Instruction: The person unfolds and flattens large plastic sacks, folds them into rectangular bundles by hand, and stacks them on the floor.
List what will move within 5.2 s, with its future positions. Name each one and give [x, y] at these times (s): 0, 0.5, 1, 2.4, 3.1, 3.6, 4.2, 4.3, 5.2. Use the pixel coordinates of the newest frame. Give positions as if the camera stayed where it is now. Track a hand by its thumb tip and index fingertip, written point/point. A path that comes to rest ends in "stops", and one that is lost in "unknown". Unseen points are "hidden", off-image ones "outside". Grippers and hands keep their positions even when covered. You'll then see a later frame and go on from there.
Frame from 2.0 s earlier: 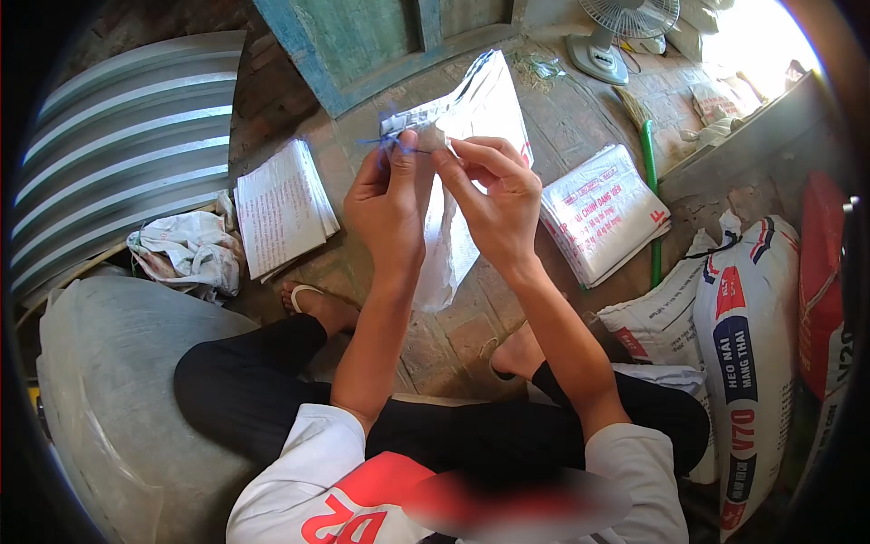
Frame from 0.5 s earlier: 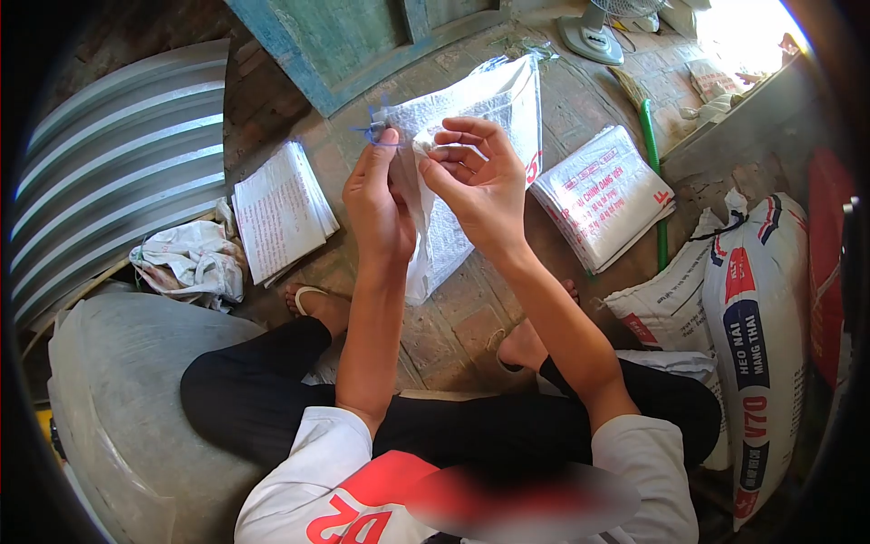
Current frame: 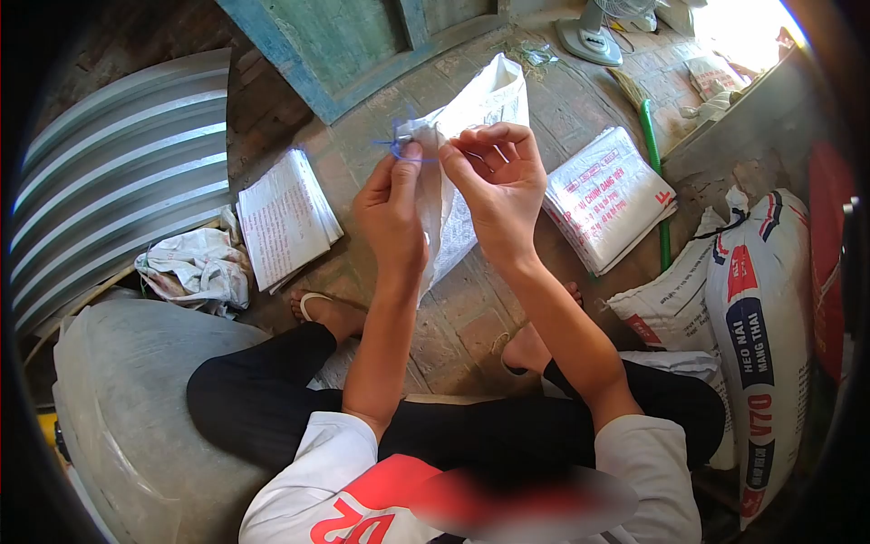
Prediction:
white woven plastic sack with red print: [455, 177] [462, 178] [459, 194] [482, 213] [478, 213] [475, 219] [470, 219] [469, 218] [490, 125]
left hand: [407, 152]/[417, 140] [419, 156]/[428, 141] [420, 151]/[422, 136] [427, 152]/[444, 147] [424, 153]/[437, 146] [406, 149]/[415, 141] [423, 152]/[425, 145] [425, 152]/[426, 147] [269, 72]/[271, 66]
right hand: [450, 154]/[479, 135] [447, 161]/[478, 150] [456, 146]/[471, 103] [475, 138]/[477, 130] [463, 136]/[497, 132] [427, 182]/[453, 122] [463, 178]/[476, 140] [466, 169]/[475, 141] [722, 47]/[709, 48]

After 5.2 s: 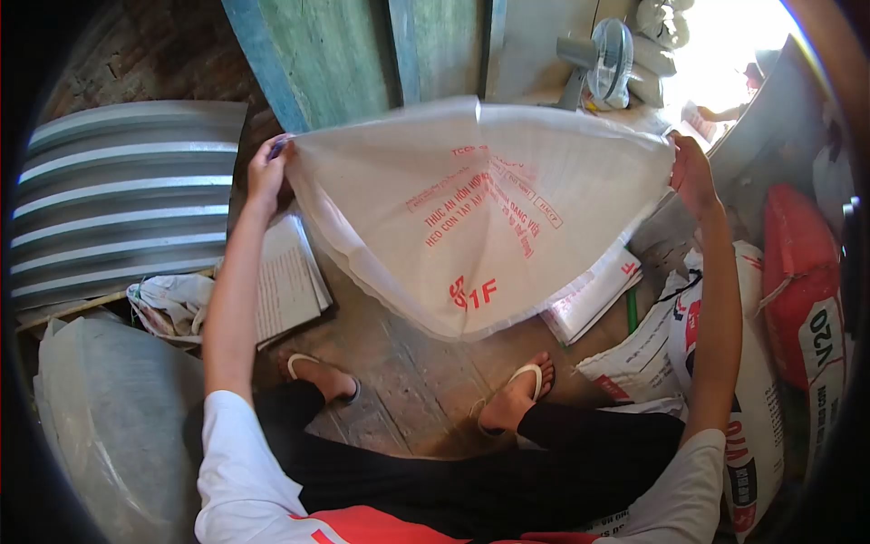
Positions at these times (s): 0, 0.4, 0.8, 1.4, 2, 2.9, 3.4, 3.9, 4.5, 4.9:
white woven plastic sack with red print: [476, 218] [436, 190] [378, 152] [351, 171] [359, 190] [439, 211] [430, 227] [425, 226] [423, 291] [411, 269]
left hand: [289, 142]/[290, 137] [238, 109]/[234, 110] [162, 74]/[168, 67] [108, 90]/[114, 63] [148, 95]/[154, 82] [176, 125]/[181, 114] [207, 129]/[208, 120] [217, 141]/[214, 130] [294, 303]/[301, 286] [252, 160]/[254, 142]
right hand: [675, 131]/[664, 133] [632, 149]/[656, 156] [652, 48]/[664, 45] [712, 72]/[728, 68] [708, 60]/[704, 72] [695, 109]/[698, 94] [665, 99]/[680, 108] [665, 100]/[676, 108] [687, 314]/[693, 326] [693, 209]/[698, 225]

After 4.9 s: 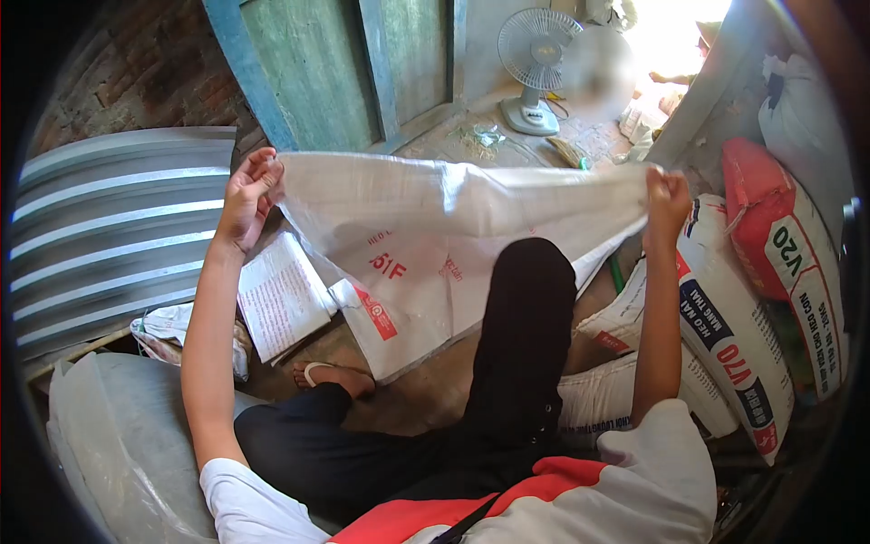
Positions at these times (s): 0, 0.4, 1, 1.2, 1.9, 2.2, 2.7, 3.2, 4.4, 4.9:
white woven plastic sack with red print: [435, 245] [430, 229] [442, 243] [448, 229] [422, 219] [414, 222] [400, 231] [407, 224] [428, 222] [380, 197]
left hand: [275, 169]/[274, 153] [250, 163]/[242, 156] [449, 134]/[427, 119] [448, 136]/[424, 120] [408, 132]/[388, 121] [401, 140]/[377, 141] [397, 133]/[375, 141] [402, 140]/[376, 124] [409, 151]/[392, 131] [301, 89]/[292, 54]
right hand: [652, 169]/[659, 181] [585, 77]/[593, 85] [489, 118]/[514, 129] [484, 127]/[505, 139] [428, 134]/[459, 146] [423, 136]/[455, 149] [435, 128]/[465, 138] [445, 148]/[453, 135] [421, 141]/[425, 133] [485, 84]/[484, 80]

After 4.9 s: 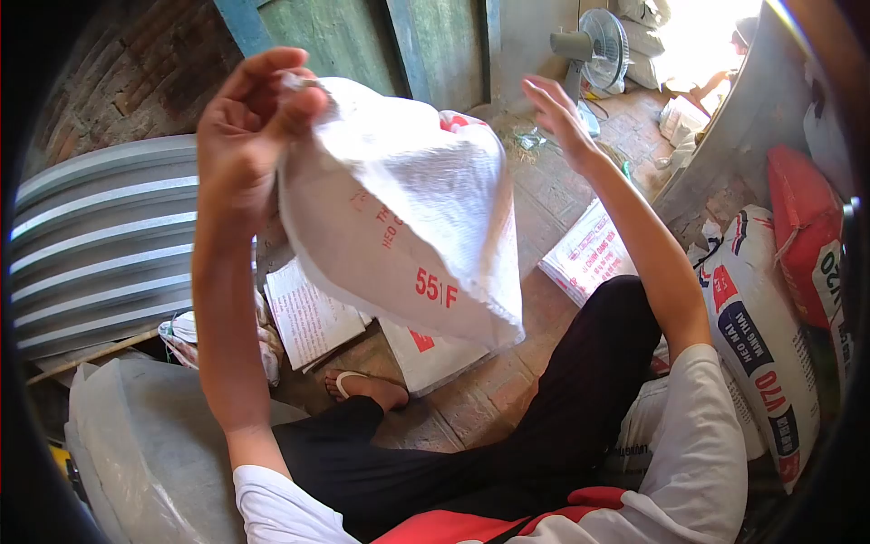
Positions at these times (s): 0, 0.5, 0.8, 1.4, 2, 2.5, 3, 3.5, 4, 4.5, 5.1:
white woven plastic sack with red print: [415, 224] [397, 231] [405, 228] [421, 230] [444, 161] [443, 134] [487, 117] [525, 150] [477, 182] [499, 247] [506, 248]
left hand: [314, 99]/[302, 57] [228, 112]/[200, 94] [197, 124]/[183, 121] [236, 124]/[219, 126] [352, 157]/[369, 148] [329, 193]/[327, 200] [435, 209]/[410, 197] [343, 183]/[338, 184] [288, 187]/[291, 189] [311, 244]/[281, 247] [278, 266]/[272, 265]
right hand: [529, 86]/[526, 81] [495, 156]/[464, 151] [495, 170]/[480, 137] [487, 116]/[492, 110] outside outside outside [712, 19]/[709, 23] [733, 106]/[727, 111] [715, 118]/[716, 131] [711, 163]/[715, 164]

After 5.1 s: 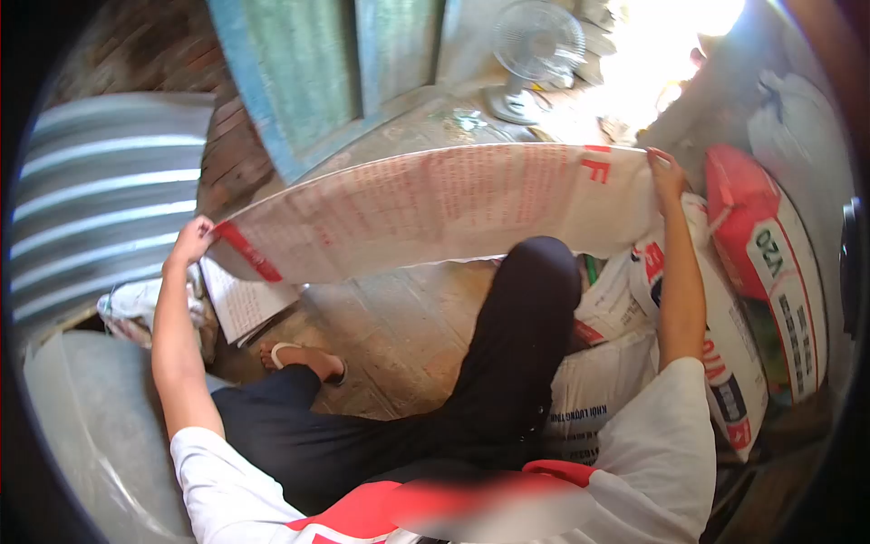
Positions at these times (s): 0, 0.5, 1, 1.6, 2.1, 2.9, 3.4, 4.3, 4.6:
white woven plastic sack with red print: [442, 211] [386, 202] [374, 175] [395, 204] [398, 203] [421, 175] [463, 190] stops
left hand: [217, 230]/[211, 230] [187, 207]/[191, 207] [259, 117]/[258, 118] [370, 107]/[372, 102] [371, 116]/[374, 108] [350, 179]/[344, 135] [369, 299]/[380, 278] [325, 184]/[321, 179] [319, 190]/[313, 179]
right hand: [647, 149]/[652, 151] [615, 111]/[615, 108] [498, 67]/[493, 60] [386, 110]/[389, 102] [385, 115]/[385, 101] [460, 73]/[466, 55] [561, 71]/[559, 58] [602, 103]/[594, 110] [585, 111]/[584, 122]

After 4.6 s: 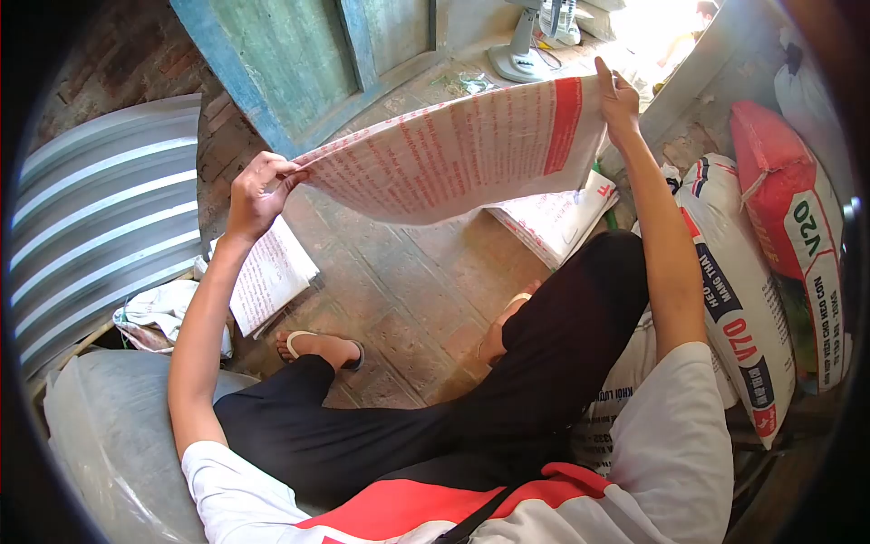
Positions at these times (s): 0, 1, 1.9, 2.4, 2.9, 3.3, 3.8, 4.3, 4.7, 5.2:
white woven plastic sack with red print: [462, 152] [402, 250] [403, 251] [404, 252] [412, 257] [411, 254] [417, 241] [452, 240] [432, 254] [432, 252]
left hand: [303, 176]/[295, 166] [374, 221]/[361, 200] [407, 228]/[396, 204] [349, 242]/[335, 222] [325, 280]/[307, 287] [321, 281]/[310, 280] [381, 223]/[376, 207] [476, 252]/[466, 242] [396, 274]/[380, 258] [424, 219]/[411, 196]
right hand: [595, 61]/[596, 75] [413, 206]/[413, 186] [412, 228]/[411, 201] [433, 235]/[434, 207] [428, 269]/[418, 244] [424, 272]/[416, 242] [413, 267]/[411, 239] [479, 210]/[464, 217] [456, 230]/[478, 216] [444, 233]/[455, 207]

